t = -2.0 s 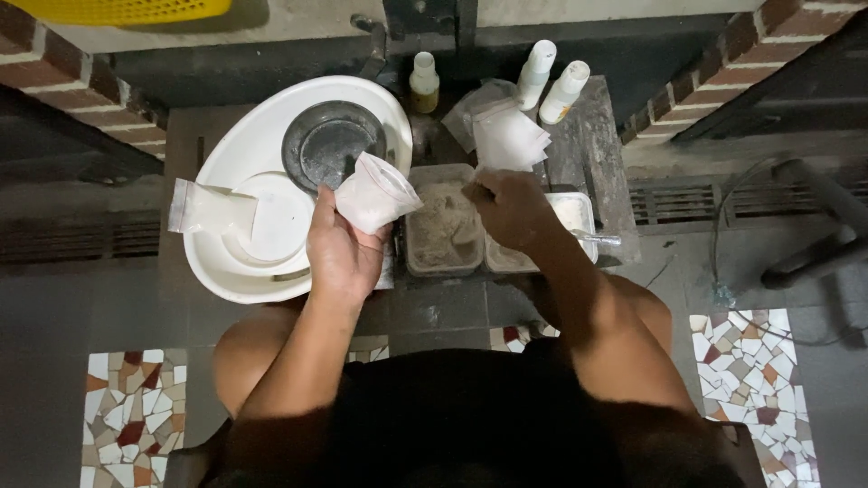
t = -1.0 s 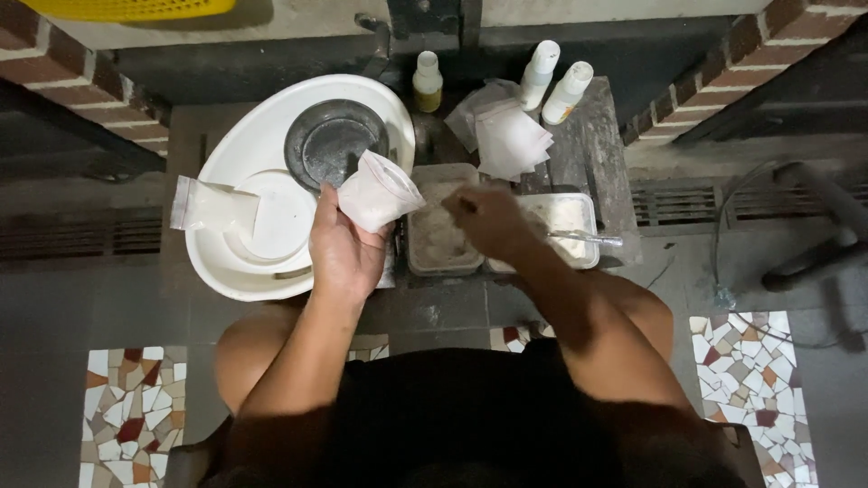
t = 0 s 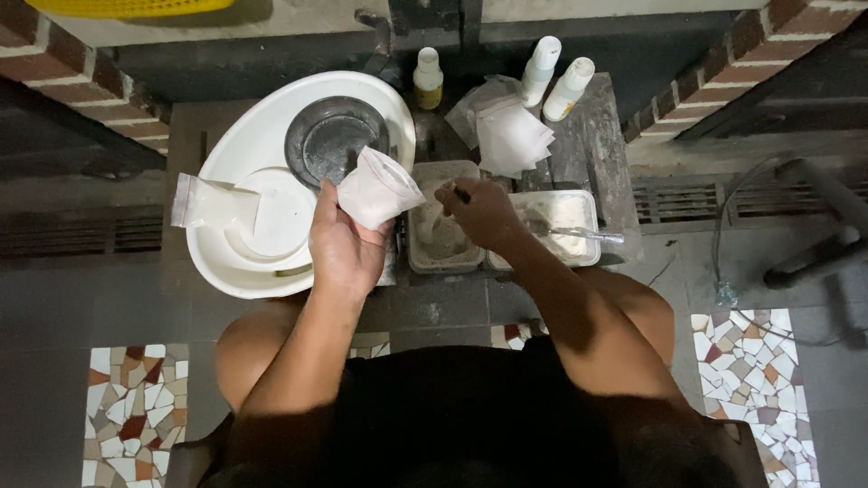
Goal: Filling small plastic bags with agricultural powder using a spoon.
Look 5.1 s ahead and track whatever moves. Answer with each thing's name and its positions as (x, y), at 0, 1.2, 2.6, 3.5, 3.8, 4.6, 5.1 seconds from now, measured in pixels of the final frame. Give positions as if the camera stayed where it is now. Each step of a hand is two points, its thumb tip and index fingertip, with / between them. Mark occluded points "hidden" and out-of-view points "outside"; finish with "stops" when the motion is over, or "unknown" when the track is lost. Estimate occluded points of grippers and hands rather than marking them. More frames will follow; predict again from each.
white plastic spoon: (443, 207) (444, 195) (477, 184) (473, 186) (481, 177) (491, 171) (534, 142)
left hand: (323, 178)/(359, 174) (323, 181)/(359, 177) (325, 175)/(363, 171) (329, 178)/(367, 176) (329, 177)/(366, 175) (334, 174)/(367, 178) (344, 178)/(373, 183)
right hand: (448, 185)/(445, 203) (450, 177)/(448, 190) (476, 176)/(480, 169) (476, 169)/(479, 170) (489, 159)/(492, 159) (510, 146)/(511, 153) (591, 112)/(581, 123)

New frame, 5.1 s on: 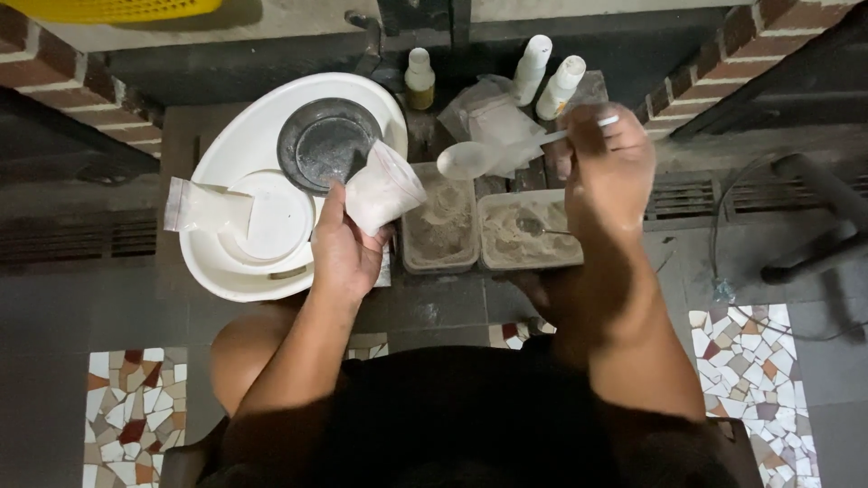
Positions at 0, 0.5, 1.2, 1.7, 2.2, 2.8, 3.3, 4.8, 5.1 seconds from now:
small zip bag of white powder: (382, 188) (394, 195) (403, 193) (399, 197) (388, 192) (384, 192) (385, 192) (404, 193) (406, 191)
white plastic spoon: (522, 144) (503, 155) (464, 178) (466, 177) (486, 164) (472, 172) (472, 177) (486, 165) (466, 176)
left hand: (334, 182)/(364, 186) (349, 187)/(378, 188) (358, 180)/(389, 187) (348, 178)/(391, 180) (335, 181)/(375, 174) (330, 182)/(371, 173) (329, 181)/(371, 172) (356, 182)/(394, 183) (346, 178)/(394, 179)
right hand: (578, 113)/(568, 125) (550, 125)/(545, 140) (495, 164)/(486, 172) (506, 165)/(496, 171) (504, 147)/(497, 154) (480, 157)/(479, 165) (476, 160)/(474, 164) (529, 144)/(510, 150) (500, 163)/(487, 169)

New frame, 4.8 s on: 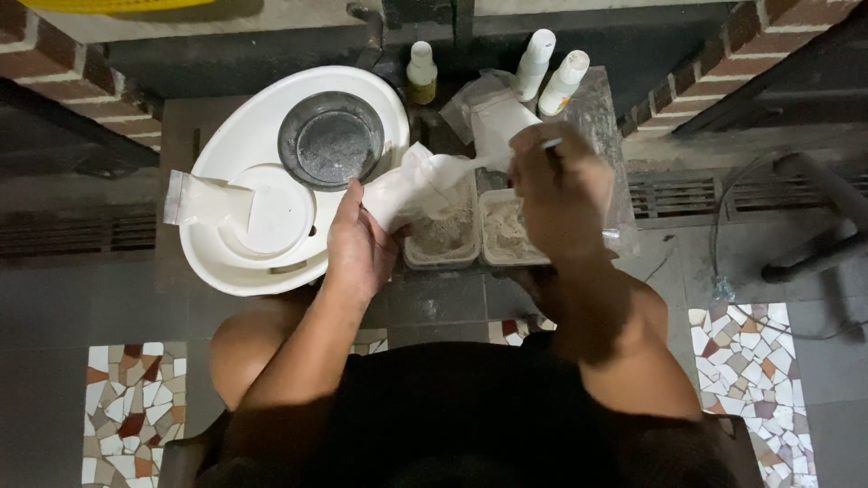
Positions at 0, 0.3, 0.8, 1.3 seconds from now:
small zip bag of white powder: (406, 187) (407, 185) (393, 183) (388, 181)
white plastic spoon: (488, 159) (468, 169) (503, 149) (473, 172)
left hand: (357, 175)/(395, 176) (347, 171)/(395, 172) (339, 180)/(381, 170) (329, 178)/(364, 155)
right hand: (532, 138)/(513, 144) (502, 156)/(489, 162) (568, 138)/(544, 147) (477, 162)/(480, 183)

